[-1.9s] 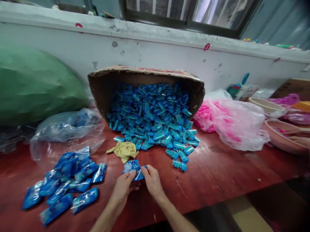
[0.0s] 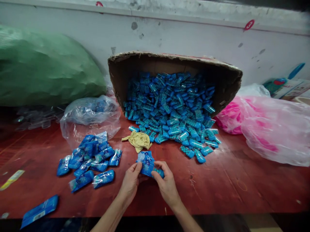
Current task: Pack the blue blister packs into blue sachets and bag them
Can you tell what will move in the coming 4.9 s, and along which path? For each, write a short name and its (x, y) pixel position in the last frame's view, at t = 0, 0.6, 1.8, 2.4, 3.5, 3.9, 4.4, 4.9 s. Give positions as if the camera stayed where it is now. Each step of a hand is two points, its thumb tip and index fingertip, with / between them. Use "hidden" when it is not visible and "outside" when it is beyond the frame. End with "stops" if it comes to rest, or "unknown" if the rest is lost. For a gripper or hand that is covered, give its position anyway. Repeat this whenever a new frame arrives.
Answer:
blue blister pack: (158, 172) (151, 174) (152, 173) hidden hidden hidden hidden hidden
blue printed sachet: hidden hidden hidden (144, 166) (144, 161) (145, 162) (147, 163) (150, 162)
left hand: (143, 162)/(145, 166) (146, 167)/(148, 165) (149, 169)/(153, 165) (81, 151)/(95, 146) (138, 158)/(133, 150) (145, 163)/(146, 162) (147, 161)/(147, 160) (152, 158)/(151, 161)
right hand: (155, 171)/(154, 165) (153, 179)/(153, 166) (152, 178)/(152, 160) (152, 160)/(151, 155) (150, 164)/(148, 163) (149, 165)/(151, 152) (149, 160)/(150, 166) (154, 156)/(156, 164)

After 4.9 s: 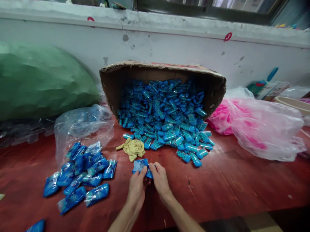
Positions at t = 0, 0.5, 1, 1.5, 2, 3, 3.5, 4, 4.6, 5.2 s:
blue printed sachet: (146, 171) (146, 172) (141, 174) (142, 175) (142, 179) (141, 174) (143, 177) (144, 176) (141, 174) (142, 179)
blue blister pack: hidden hidden hidden hidden (166, 173) (162, 172) (156, 177) (155, 178) (147, 182) (146, 186)
blue blister pack: (156, 145) (156, 145) (156, 158) stops
left hand: (148, 167)/(147, 171) (142, 167)/(143, 173) (136, 174)/(135, 180) (137, 174)/(137, 179) (141, 177)/(140, 178) (138, 174)/(138, 180) (138, 173)/(140, 179) (141, 173)/(141, 174) (142, 173)/(143, 173) (143, 178)/(146, 175)
right hand: (149, 164)/(152, 172) (150, 157)/(150, 165) (158, 163)/(157, 160) (158, 173)/(156, 158) (144, 177)/(143, 165) (162, 173)/(160, 167) (153, 177)/(150, 172) (150, 178)/(150, 171) (148, 185)/(148, 178) (147, 195)/(147, 171)

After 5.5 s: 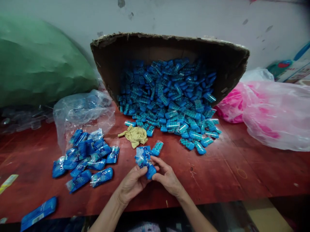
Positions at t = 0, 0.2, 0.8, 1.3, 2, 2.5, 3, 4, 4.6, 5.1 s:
blue printed sachet: (146, 165) (147, 165) (118, 164) (93, 163) stops
blue blister pack: (157, 148) (157, 148) (157, 148) (157, 148) (157, 148) (157, 148) (157, 148) (161, 154) (162, 153) (158, 152)
left hand: (149, 167)/(153, 164) (149, 165)/(154, 163) (104, 154)/(89, 144) (139, 138)/(138, 132) (143, 163)/(144, 163) (145, 159)/(145, 160) (147, 158)/(147, 158) (140, 162)/(138, 166) (143, 161)/(143, 164) (138, 163)/(139, 169)
right hand: (152, 177)/(150, 157) (152, 174)/(150, 157) (142, 160)/(142, 147) (142, 152)/(139, 147) (147, 166)/(143, 158) (147, 157)/(148, 162) (149, 157)/(150, 160) (158, 158)/(157, 147) (149, 158)/(149, 153) (162, 155)/(160, 149)

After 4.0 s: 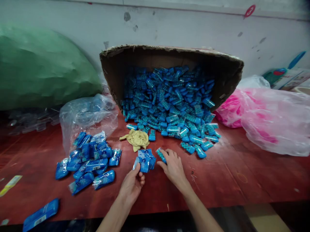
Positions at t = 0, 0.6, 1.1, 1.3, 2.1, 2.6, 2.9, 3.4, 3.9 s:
blue blister pack: (162, 156) (163, 155) (159, 155) (161, 158) (153, 169) (149, 171) (147, 176) (150, 176) (149, 172)
left hand: (141, 164)/(139, 168) (144, 163)/(144, 167) (139, 166)/(140, 171) (139, 165)/(140, 170) (139, 164)/(139, 167) (142, 163)/(143, 164) (141, 166)/(145, 162) (146, 168)/(150, 167) (148, 168)/(152, 167)
right hand: (159, 160)/(158, 150) (151, 161)/(150, 155) (163, 158)/(161, 152) (160, 159)/(159, 155) (155, 170)/(152, 164) (150, 176)/(146, 166) (150, 181)/(148, 162) (150, 180)/(149, 161) (150, 173)/(150, 162)

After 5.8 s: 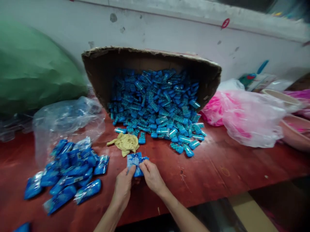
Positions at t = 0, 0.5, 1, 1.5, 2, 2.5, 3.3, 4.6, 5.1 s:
blue printed sachet: (137, 168) (140, 170) (143, 171) (136, 172) (136, 172) (136, 173) (126, 167) (133, 167) (136, 167)
blue blister pack: (188, 150) (188, 150) (188, 150) (164, 165) (150, 173) (148, 175) (138, 174) (138, 170) (140, 171)
left hand: (137, 166)/(137, 172) (142, 172)/(138, 171) (144, 173)/(140, 174) (134, 173)/(135, 177) (134, 172)/(133, 176) (132, 171)/(133, 173) (132, 167)/(134, 169) (138, 169)/(143, 165) (137, 168)/(144, 166)
right hand: (141, 163)/(142, 172) (197, 133)/(197, 129) (179, 143)/(179, 139) (164, 168)/(163, 161) (148, 176)/(149, 169) (147, 178)/(145, 172) (143, 179)/(138, 169) (139, 175)/(139, 158) (143, 174)/(142, 162)

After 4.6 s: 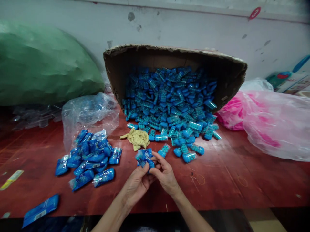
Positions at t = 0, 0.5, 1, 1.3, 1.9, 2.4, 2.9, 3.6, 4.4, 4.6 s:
blue blister pack: (150, 166) (151, 166) (150, 172) (150, 171) hidden hidden hidden hidden hidden hidden
left hand: (150, 164)/(154, 161) (149, 163)/(155, 163) (148, 166)/(151, 162) (149, 166)/(152, 163) (150, 168)/(155, 168) (99, 145)/(114, 141) (144, 139)/(141, 131) (145, 163)/(146, 162) (150, 160)/(148, 162) (149, 158)/(148, 159)
right hand: (150, 170)/(151, 154) (153, 170)/(153, 158) (150, 176)/(151, 158) (150, 176)/(150, 159) (150, 172)/(149, 159) (149, 155)/(148, 146) (149, 147)/(146, 144) (149, 166)/(146, 158) (150, 158)/(151, 161) (151, 156)/(153, 163)

